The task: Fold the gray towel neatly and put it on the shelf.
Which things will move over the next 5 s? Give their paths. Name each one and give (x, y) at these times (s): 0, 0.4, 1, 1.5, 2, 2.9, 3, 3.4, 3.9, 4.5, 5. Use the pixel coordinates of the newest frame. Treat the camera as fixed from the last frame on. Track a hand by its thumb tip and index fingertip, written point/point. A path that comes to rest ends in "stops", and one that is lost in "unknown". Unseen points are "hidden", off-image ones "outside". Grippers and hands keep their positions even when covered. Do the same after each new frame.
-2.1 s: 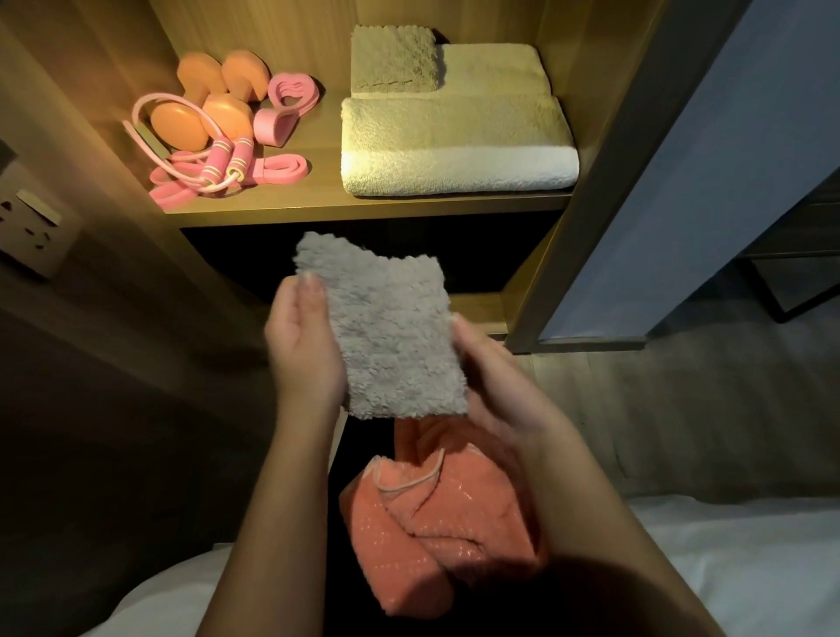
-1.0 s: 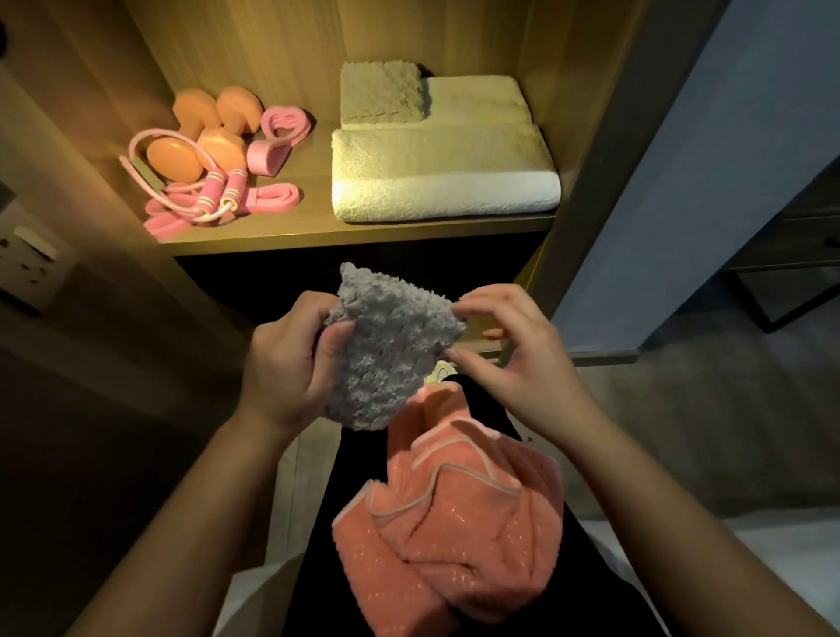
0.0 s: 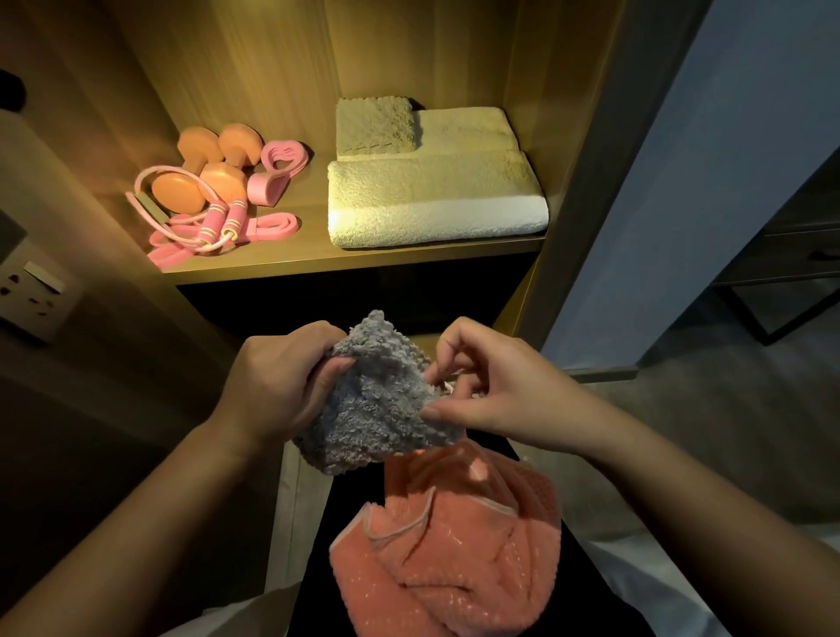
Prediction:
gray fluffy towel: (375, 398) (369, 410) (387, 391) (402, 402) (404, 359) (412, 338) (398, 323) (413, 266) (402, 305) (386, 297) (387, 188)
left hand: (350, 346)/(348, 339) (390, 329)/(378, 342) (424, 309)/(398, 320) (439, 318)/(420, 334) (434, 277)/(411, 292) (430, 258)/(406, 260) (421, 247)/(393, 248) (397, 184)/(377, 209) (336, 238)/(337, 266) (316, 258)/(329, 291) (339, 176)/(341, 180)
right hand: (422, 412)/(438, 374) (410, 448)/(449, 436) (414, 407)/(380, 394) (450, 403)/(388, 400) (454, 377)/(414, 365) (449, 345)/(437, 352) (463, 321)/(446, 315) (481, 273)/(423, 283) (459, 261)/(439, 274) (437, 281)/(444, 317) (421, 160)/(424, 189)

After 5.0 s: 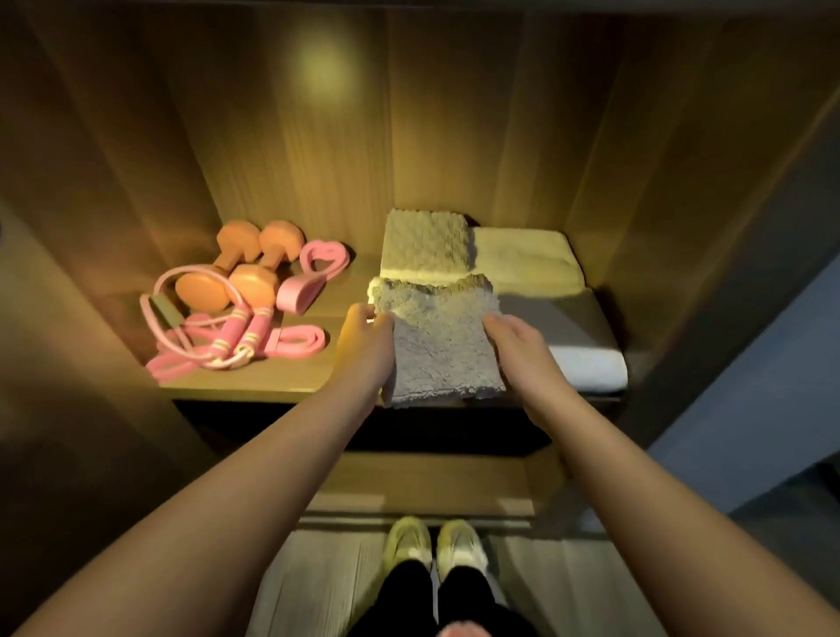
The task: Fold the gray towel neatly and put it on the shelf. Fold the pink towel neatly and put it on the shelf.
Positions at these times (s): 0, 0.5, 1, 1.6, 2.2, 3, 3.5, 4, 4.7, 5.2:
gray fluffy towel: (440, 339) (431, 232) (433, 235) (431, 234) (428, 239) (428, 250) stops
pink towel with white trim: (463, 629) (463, 629) (463, 629) (463, 629) (463, 629) (463, 629) (463, 629) outside outside (457, 546)
left hand: (383, 315)/(385, 316) (387, 210)/(393, 213) (395, 211)/(397, 213) (424, 237)/(417, 212) (418, 244)/(394, 229) (416, 440)/(379, 413) outside outside outside (303, 595)/(312, 586)
right hand: (486, 310)/(483, 338) (465, 226)/(472, 228) (470, 234)/(467, 238) (433, 241)/(444, 221) (440, 245)/(465, 231) (479, 440)/(519, 395) outside outside outside (659, 591)/(634, 586)

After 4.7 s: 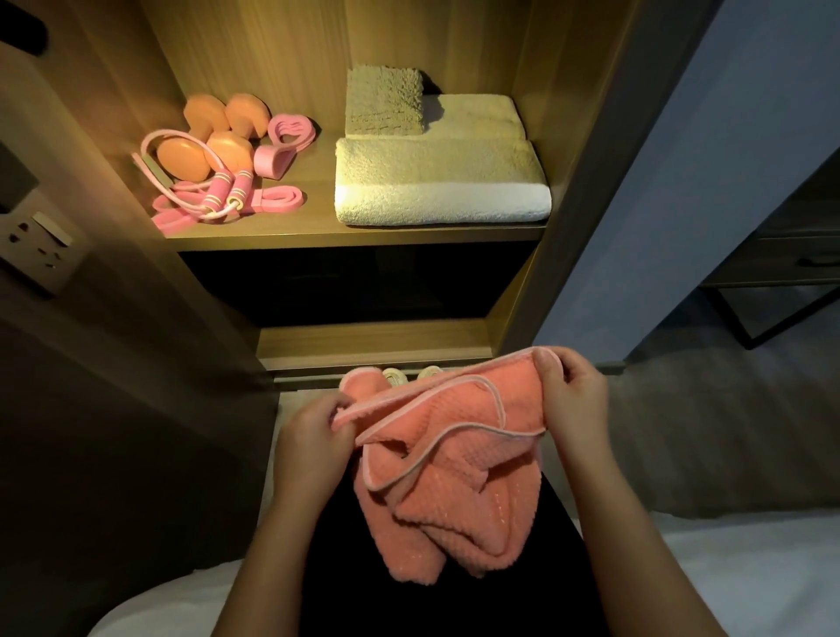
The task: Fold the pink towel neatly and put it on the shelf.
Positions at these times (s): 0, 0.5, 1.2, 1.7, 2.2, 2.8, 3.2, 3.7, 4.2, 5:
pink towel with white trim: (449, 462) (436, 401) (405, 87) (431, 169) (425, 340) (427, 462) (424, 465) (419, 466) (426, 469) (432, 478)
left hand: (353, 413)/(365, 409) (311, 323)/(316, 320) outside outside (272, 262)/(288, 272) (327, 428)/(329, 434) (328, 450)/(328, 460) (334, 432)/(325, 450) (340, 447)/(335, 462) (351, 445)/(344, 458)
right hand: (543, 353)/(527, 354) (549, 316)/(534, 317) outside outside (582, 251)/(568, 263) (517, 402)/(509, 415) (510, 426)/(529, 445) (490, 407)/(494, 420) (515, 456)/(529, 465) (509, 453)/(519, 463)

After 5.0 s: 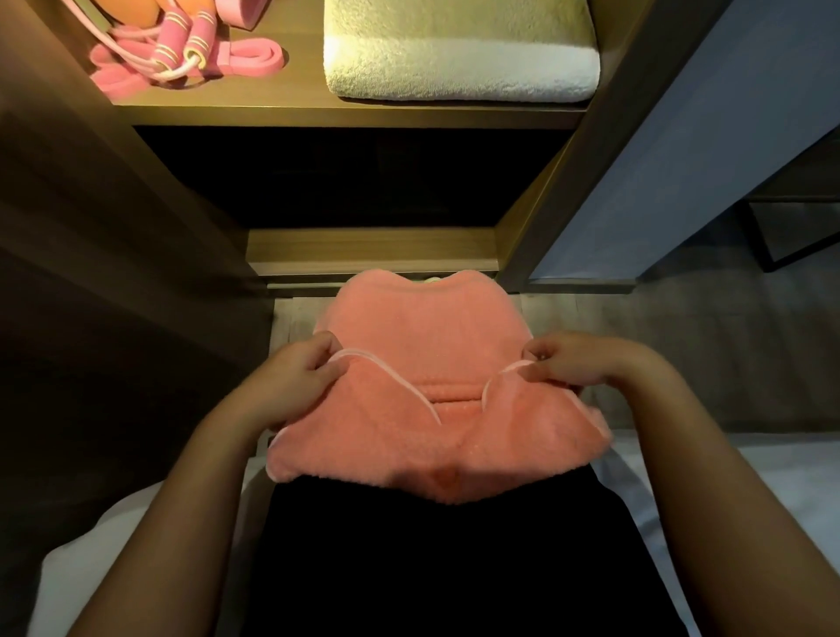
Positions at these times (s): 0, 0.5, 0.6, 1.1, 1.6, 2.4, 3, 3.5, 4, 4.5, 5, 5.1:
pink towel with white trim: (436, 394) (430, 381) (432, 392) (429, 383) (430, 388) (432, 388) (430, 387) (434, 335) (453, 72) (437, 104) (434, 48) (432, 82)
left hand: (349, 357)/(342, 370) (341, 330)/(340, 339) (344, 343)/(344, 353) (315, 322)/(322, 337) (295, 321)/(307, 330) (318, 314)/(324, 324) (316, 329)/(320, 327) (281, 230)/(298, 235) outside outside outside outside/(205, 6)
right hand: (519, 371)/(529, 381) (504, 339)/(516, 351) (511, 348)/(519, 362) (521, 315)/(515, 327) (531, 305)/(526, 322) (515, 297)/(514, 304) (520, 316)/(520, 321) (568, 219)/(553, 227) outside outside outside (677, 6)/(654, 34)

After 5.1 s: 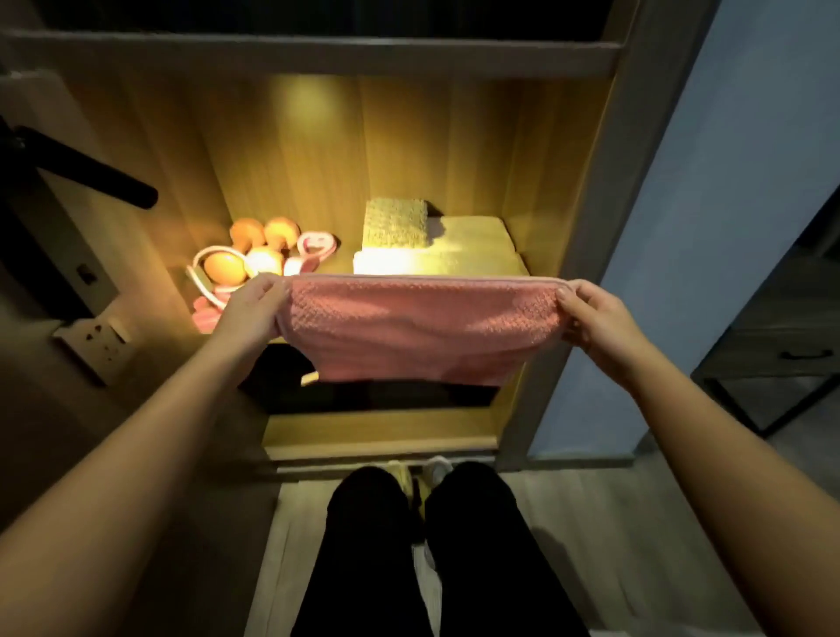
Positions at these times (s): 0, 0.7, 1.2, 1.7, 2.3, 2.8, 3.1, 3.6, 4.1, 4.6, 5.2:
pink towel with white trim: (420, 328) (426, 554) (428, 564) (424, 543) (427, 547) (423, 520) (425, 524) (428, 537) (429, 556) (427, 557) (425, 545)
left hand: (287, 282)/(293, 300) (300, 561)/(312, 580) (294, 496)/(304, 515) (311, 485)/(316, 498) (327, 501)/(326, 508) (312, 470)/(307, 478) (320, 499)/(316, 529) (308, 518)/(307, 545) (298, 565)/(300, 599) (303, 501)/(309, 522) (311, 483)/(318, 500)
right hand: (555, 288)/(547, 300) (561, 549)/(554, 566) (549, 498)/(543, 514) (529, 484)/(522, 488) (518, 497)/(523, 514) (527, 460)/(526, 477) (523, 492)/(521, 520) (544, 512)/(550, 538) (554, 536)/(552, 558) (532, 474)/(526, 493) (534, 473)/(527, 497)

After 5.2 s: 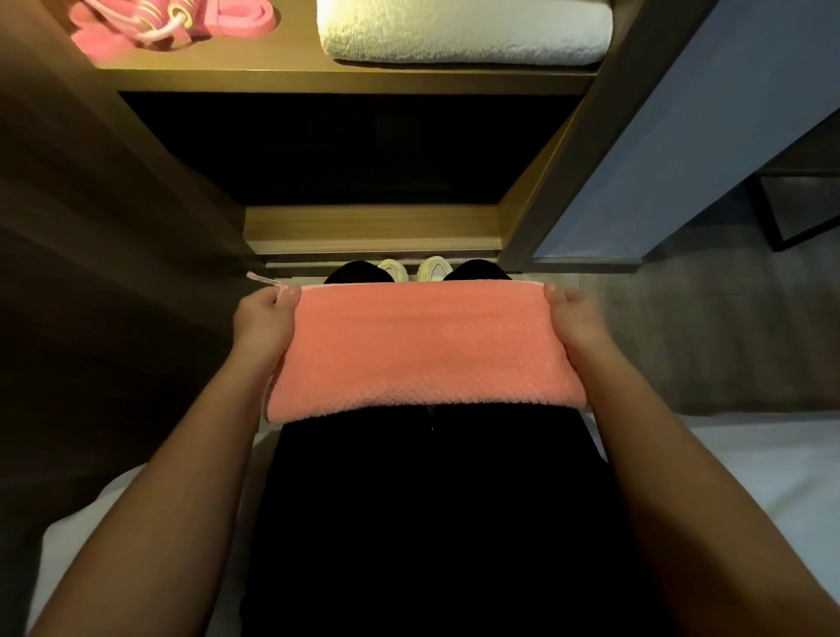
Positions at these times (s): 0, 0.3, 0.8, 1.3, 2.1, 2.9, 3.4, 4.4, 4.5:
pink towel with white trim: (424, 344) (429, 347) (424, 323) (426, 353) (427, 341) (424, 281) (414, 281) (367, 250) (365, 245)
left hand: (291, 281)/(302, 298) (293, 328)/(300, 356) (262, 295)/(270, 319) (287, 317)/(301, 353) (289, 305)/(300, 331) (414, 239)/(420, 243) (417, 265)/(405, 243) (346, 160)/(329, 175) (354, 146)/(342, 164)
right hand: (552, 277)/(540, 301) (559, 316)/(555, 339) (580, 288)/(573, 309) (552, 304)/(542, 333) (558, 287)/(546, 302) (434, 246)/(436, 243) (444, 255)/(410, 257) (409, 306)/(421, 277) (407, 297)/(433, 286)

